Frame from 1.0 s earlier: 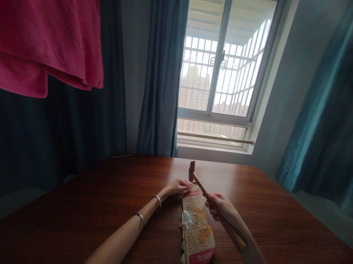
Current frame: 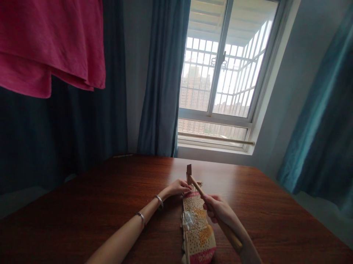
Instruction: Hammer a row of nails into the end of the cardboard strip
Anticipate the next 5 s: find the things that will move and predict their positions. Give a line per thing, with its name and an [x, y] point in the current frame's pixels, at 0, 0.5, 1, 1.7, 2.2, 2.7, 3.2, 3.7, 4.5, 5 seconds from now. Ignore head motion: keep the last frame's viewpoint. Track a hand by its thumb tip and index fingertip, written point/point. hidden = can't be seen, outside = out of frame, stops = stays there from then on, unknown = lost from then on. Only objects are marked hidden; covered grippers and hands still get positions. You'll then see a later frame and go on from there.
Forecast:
wooden-handled hammer: [207, 201] [216, 199] [220, 202] [226, 207] [222, 206] [220, 204] [216, 190] [209, 186] [226, 192] [224, 195]
left hand: [191, 191]/[192, 191] [193, 190]/[193, 189] [196, 191]/[196, 185] [200, 187]/[200, 188] unknown
right hand: [203, 194]/[205, 203] [214, 192]/[210, 197] [220, 195]/[216, 199] [224, 200]/[221, 204] [221, 200]/[217, 204] [219, 199]/[215, 202] [210, 190]/[211, 189] [205, 186]/[204, 186] [223, 192]/[223, 192] [223, 195]/[222, 198]

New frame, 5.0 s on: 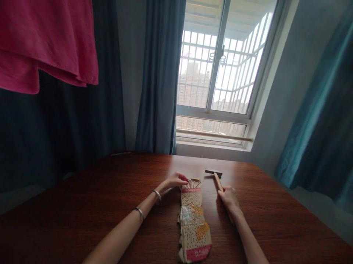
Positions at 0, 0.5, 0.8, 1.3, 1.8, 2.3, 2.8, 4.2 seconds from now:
right hand: [220, 191]/[220, 193] [219, 192]/[220, 192] [219, 192]/[220, 193] [219, 192]/[220, 193] [201, 186]/[199, 185] [199, 185]/[198, 185] [198, 185]/[197, 188] [199, 186]/[197, 189]

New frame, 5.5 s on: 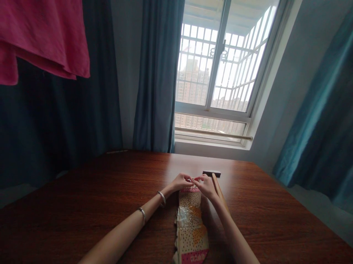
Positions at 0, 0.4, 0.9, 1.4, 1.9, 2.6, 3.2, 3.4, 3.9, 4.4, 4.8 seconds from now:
wooden-handled hammer: [220, 192] [220, 192] [220, 192] [220, 192] [220, 192] [220, 192] [219, 192] [222, 192] [216, 195] [214, 196] [213, 199]
right hand: [195, 181]/[194, 181] [193, 182]/[192, 183] [195, 179]/[194, 182] [195, 180]/[193, 182] [195, 180]/[192, 182] [195, 180]/[193, 181] [219, 197]/[222, 199] [221, 194]/[223, 198] [217, 194]/[213, 197] [216, 197]/[211, 200] [215, 198]/[211, 203]

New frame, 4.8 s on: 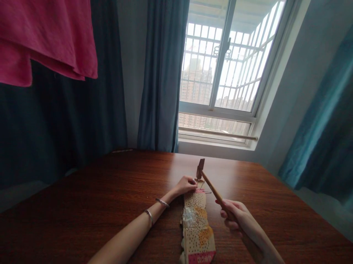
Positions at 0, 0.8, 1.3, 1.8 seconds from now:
wooden-handled hammer: [221, 200] [221, 202] [226, 201] [233, 202]
right hand: [222, 200]/[217, 204] [223, 202]/[218, 206] [229, 202]/[223, 206] [233, 208]/[231, 209]

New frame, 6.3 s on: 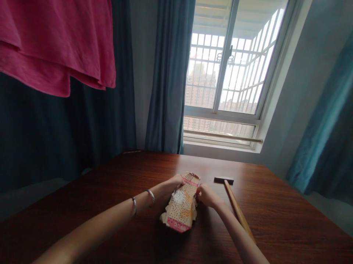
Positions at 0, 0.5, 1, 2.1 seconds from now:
patterned cardboard strip: [181, 204] [168, 188] [158, 176] [156, 174]
small metal nail: hidden [186, 188] [171, 186] [172, 187]
right hand: [200, 197]/[196, 199] [189, 193]/[187, 194] [174, 187]/[172, 187] [178, 178]/[175, 174]

